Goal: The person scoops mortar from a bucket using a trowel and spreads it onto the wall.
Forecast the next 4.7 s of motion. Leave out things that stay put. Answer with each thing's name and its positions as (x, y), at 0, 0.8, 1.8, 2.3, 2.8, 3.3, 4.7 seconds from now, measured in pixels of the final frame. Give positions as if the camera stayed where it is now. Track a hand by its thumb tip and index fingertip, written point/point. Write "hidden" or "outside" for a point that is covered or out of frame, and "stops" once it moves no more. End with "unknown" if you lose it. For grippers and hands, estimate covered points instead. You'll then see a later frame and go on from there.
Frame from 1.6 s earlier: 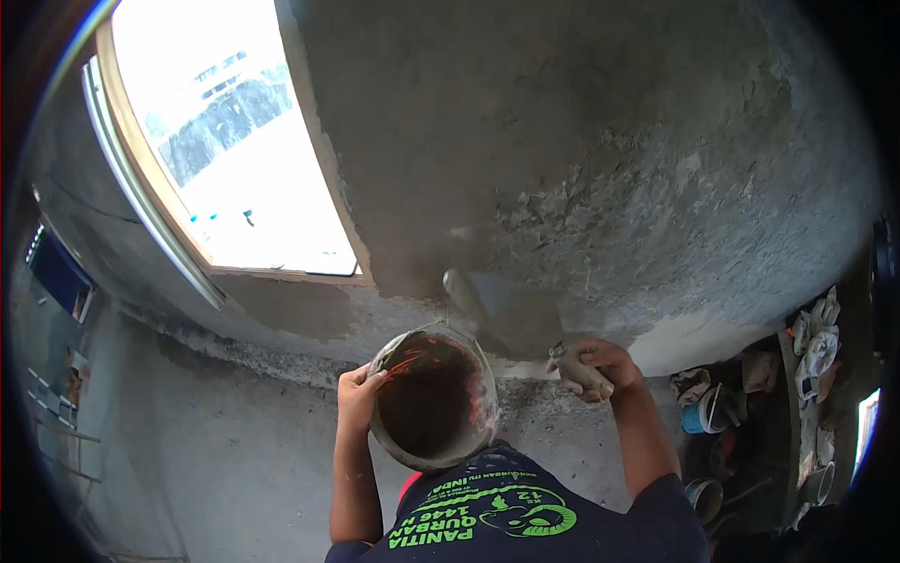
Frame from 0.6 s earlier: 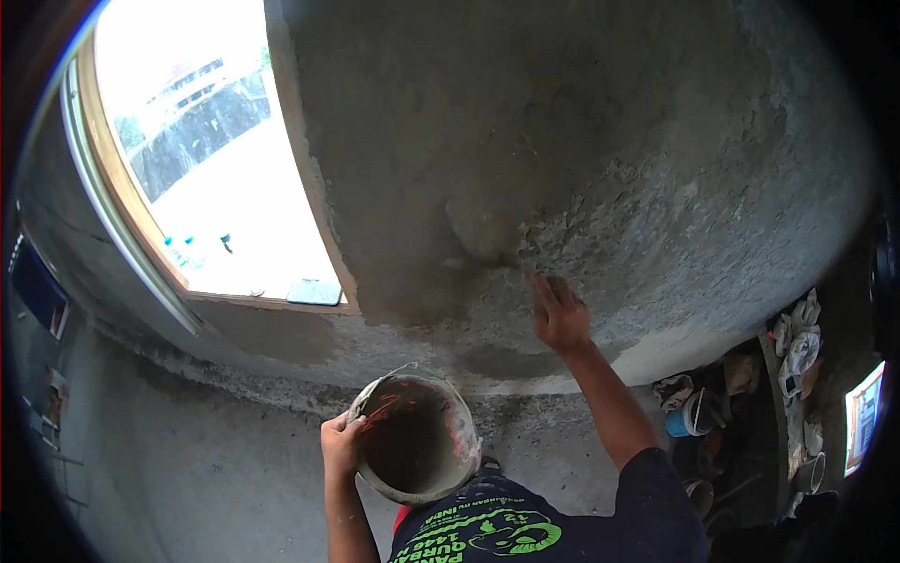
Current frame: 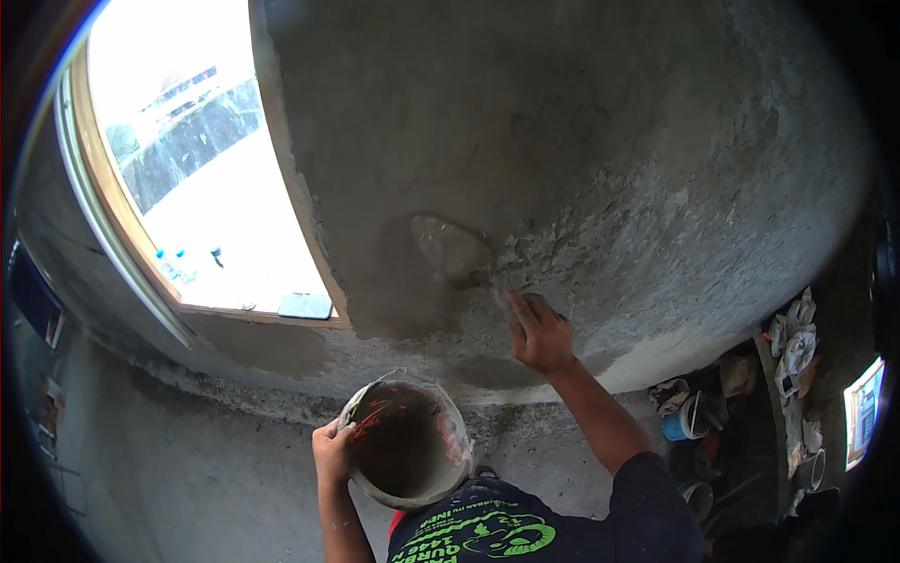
mortar-coated bucket: (404, 443) (403, 438) (415, 441) (416, 442) (422, 441) (458, 433) (416, 425)
pointed plastering trowel: (471, 267) (480, 219) (575, 170) (561, 201) (571, 297) (508, 293) (514, 388)
left hand: (354, 425)/(360, 416) (350, 422)/(358, 415) (362, 424)/(368, 414) (361, 425)/(367, 417) (371, 426)/(376, 418) (407, 421)/(410, 412) (368, 403)/(375, 394)
right hand: (516, 318)/(511, 289) (530, 282)/(520, 249) (601, 249)/(612, 215) (595, 275)/(600, 241) (589, 347)/(598, 323) (552, 336)/(538, 308) (529, 425)/(539, 399)

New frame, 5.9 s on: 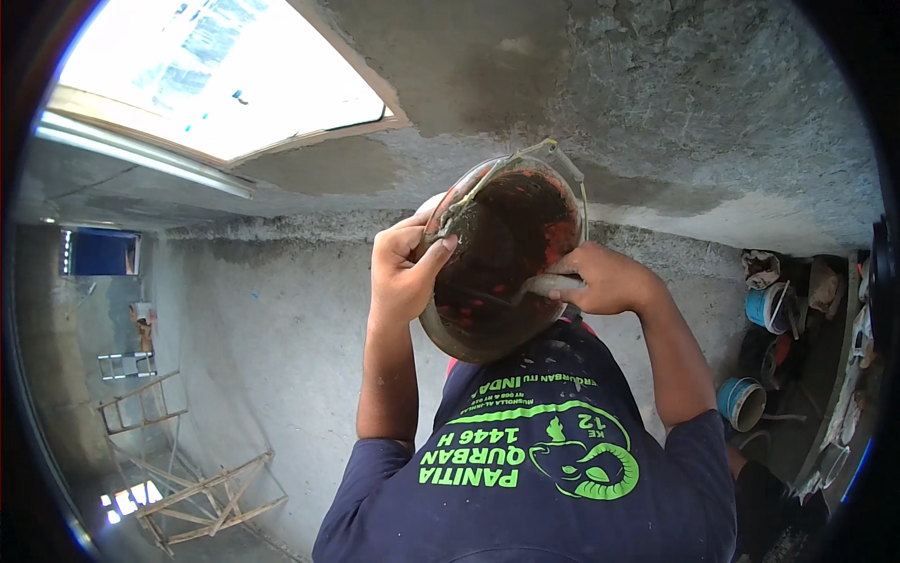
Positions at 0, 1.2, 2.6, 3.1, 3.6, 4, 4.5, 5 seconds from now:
mortar-coated bucket: (499, 258) (487, 266) (488, 260) (492, 253) (491, 247) (503, 248) (538, 249) (538, 253)
pointed plastering trowel: (503, 293) (566, 246) (693, 107) (670, 71) (746, 97) (692, 35) (748, 35) (701, 174)
left hand: (451, 243)/(443, 250) (431, 234)/(438, 219) (430, 239)/(439, 223) (433, 231)/(443, 217) (432, 227)/(442, 212) (438, 228)/(448, 214) (476, 228)/(485, 216) (481, 229)/(491, 217)
right hand: (552, 299)/(547, 284) (627, 278)/(608, 291) (706, 166)/(724, 140) (702, 144)/(713, 112) (750, 158)/(765, 138) (730, 120)/(738, 88) (765, 116)/(775, 88) (703, 227)/(722, 208)

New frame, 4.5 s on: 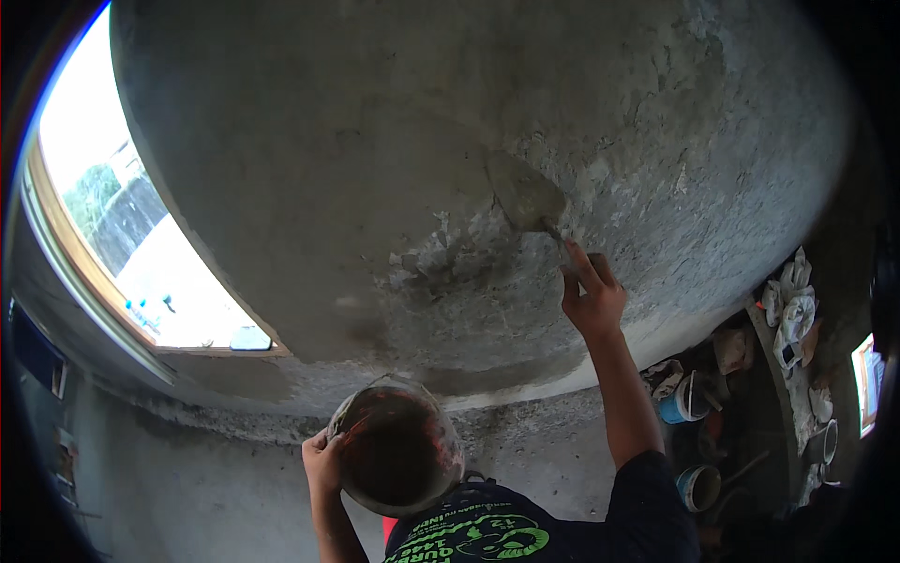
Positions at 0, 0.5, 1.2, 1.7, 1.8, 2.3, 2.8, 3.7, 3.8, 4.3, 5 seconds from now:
mortar-coated bucket: (395, 449) (396, 452) (352, 470) (345, 464) (348, 465) (358, 460) (360, 458) (346, 459) (344, 456) (338, 463) (330, 465)
pointed plastering trowel: (540, 211) (531, 350) (454, 387) (419, 470) (410, 472) (402, 449) (411, 465) (426, 418) (429, 376) (409, 261) (400, 319)
left hand: (341, 438)/(349, 428) (345, 438)/(353, 428) (304, 448)/(310, 443) (306, 444)/(307, 437) (312, 443)/(313, 438) (329, 441)/(330, 428) (332, 436)/(332, 429) (301, 438)/(307, 432) (298, 437)/(305, 431) (291, 448)/(298, 442) (283, 453)/(289, 444)
right hand: (569, 277)/(568, 249) (543, 393)/(556, 370) (487, 420)/(488, 399) (472, 473)/(469, 450) (457, 468)/(462, 449) (427, 455)/(442, 445) (430, 466)/(442, 457) (474, 434)/(456, 450) (476, 414)/(450, 423) (452, 322)/(448, 298) (455, 352)/(439, 325)

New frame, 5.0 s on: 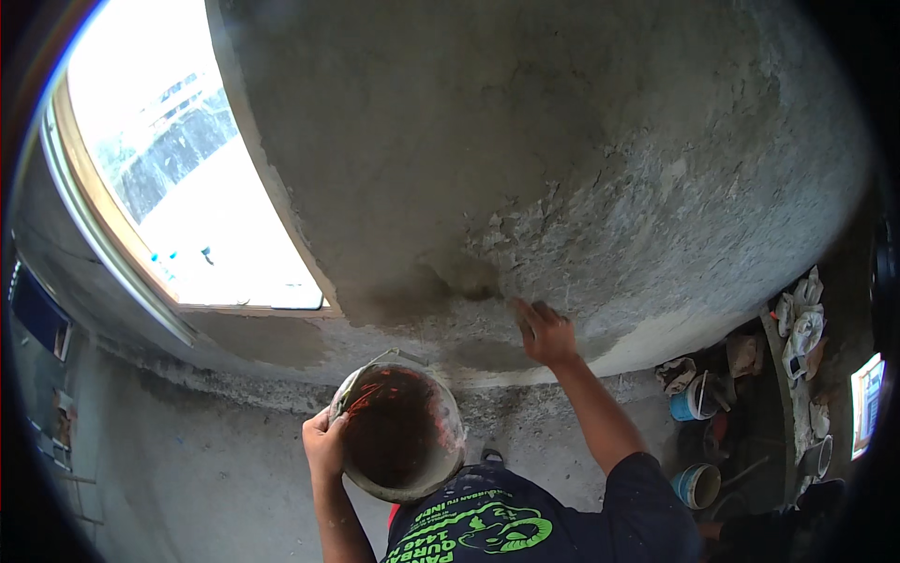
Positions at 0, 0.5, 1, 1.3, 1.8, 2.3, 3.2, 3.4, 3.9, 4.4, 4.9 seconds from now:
mortar-coated bucket: (397, 429) (403, 433) (397, 430) (419, 423) (399, 435) (399, 434) (435, 426) (472, 405) (507, 406) (501, 408) (467, 419)
pointed plastering trowel: (481, 284) (546, 291) (498, 372) (499, 211) (487, 247) (492, 242) (498, 399) (493, 421) (512, 431) (508, 446) (553, 361)
left hand: (345, 416)/(352, 407) (353, 414)/(360, 407) (350, 414)/(357, 408) (369, 405)/(377, 397) (348, 419)/(353, 408) (347, 417)/(353, 405) (388, 406)/(385, 404) (431, 392)/(428, 389) (471, 392)/(464, 394) (467, 396)/(461, 390) (417, 404)/(420, 398)
right hand: (529, 320)/(520, 293) (563, 337)/(568, 314) (526, 414)/(535, 398) (522, 285)/(531, 254) (516, 307)/(519, 280) (528, 302)/(528, 275) (538, 430)/(544, 406) (543, 427)/(536, 410) (541, 420)/(531, 420) (549, 424)/(543, 428) (598, 384)/(566, 393)

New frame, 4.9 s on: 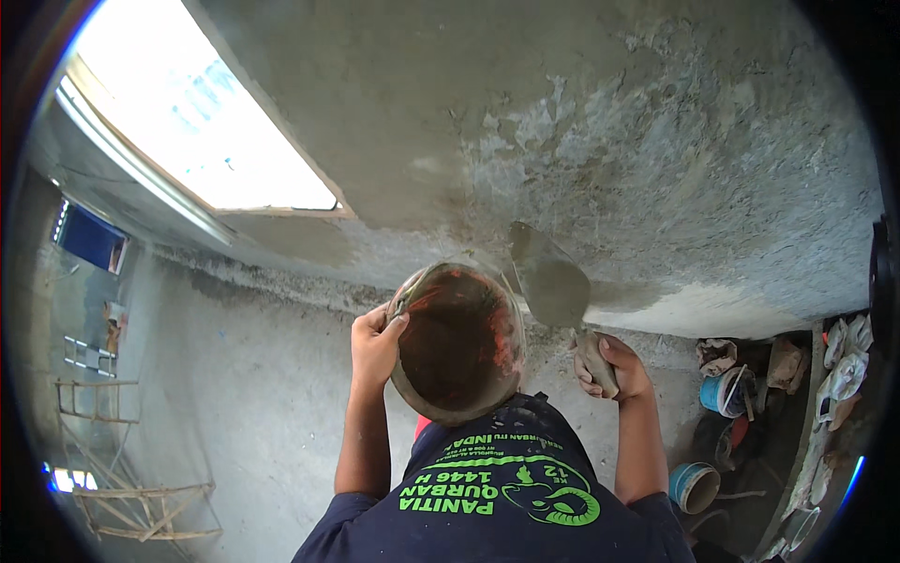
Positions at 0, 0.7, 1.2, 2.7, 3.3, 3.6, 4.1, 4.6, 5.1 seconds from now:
mortar-coated bucket: (456, 342) (397, 339) (383, 338) (388, 336) (387, 341) (384, 350) (389, 343) (374, 357) (380, 344)
pointed plastering trowel: (562, 301) (557, 163) (542, 155) (416, 365) (414, 376) (479, 351) (487, 202) (516, 217) (496, 207)
left hand: (405, 316)/(411, 310) (342, 320)/(351, 307) (329, 323)/(338, 311) (347, 319)/(337, 330) (344, 329)/(335, 338) (338, 330)/(348, 315) (340, 328)/(349, 318) (324, 342)/(333, 330) (331, 331)/(340, 319)
right hand: (604, 344)/(571, 342) (577, 229)/(588, 202) (564, 230)/(576, 202) (449, 374)/(456, 366) (466, 378)/(462, 388) (521, 384)/(498, 383) (514, 274)/(522, 241) (535, 270)/(542, 244) (530, 258)/(530, 230)

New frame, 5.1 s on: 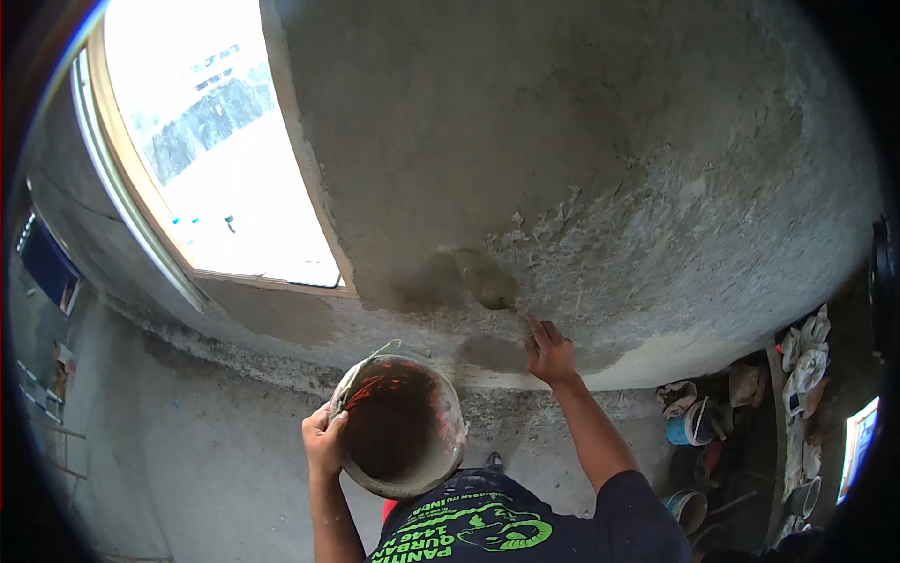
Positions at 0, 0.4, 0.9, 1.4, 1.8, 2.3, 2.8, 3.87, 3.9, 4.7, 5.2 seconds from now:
mortar-coated bucket: (398, 425) (405, 423) (405, 415) (415, 421) (405, 423) (388, 426) (380, 429) stops
pointed plastering trowel: (498, 293) (558, 285) (448, 431) (431, 456) (469, 425) (507, 314) (528, 255) (523, 277) (524, 285) (495, 252) (550, 253)
left hand: (347, 414)/(353, 402) (352, 409)/(358, 403) (362, 400)/(357, 411) (374, 413)/(362, 422) (359, 408)/(361, 391) (333, 415)/(338, 401) (324, 424)/(328, 410) stops
right hand: (529, 337)/(530, 312) (565, 336)/(576, 312) (509, 441)/(503, 416) (467, 449)/(463, 444) (528, 427)/(502, 435) (529, 365)/(520, 343) (550, 312)/(547, 291) (542, 321)/(541, 296) (543, 328)/(544, 304) (524, 313)/(523, 284) (563, 316)/(568, 290)

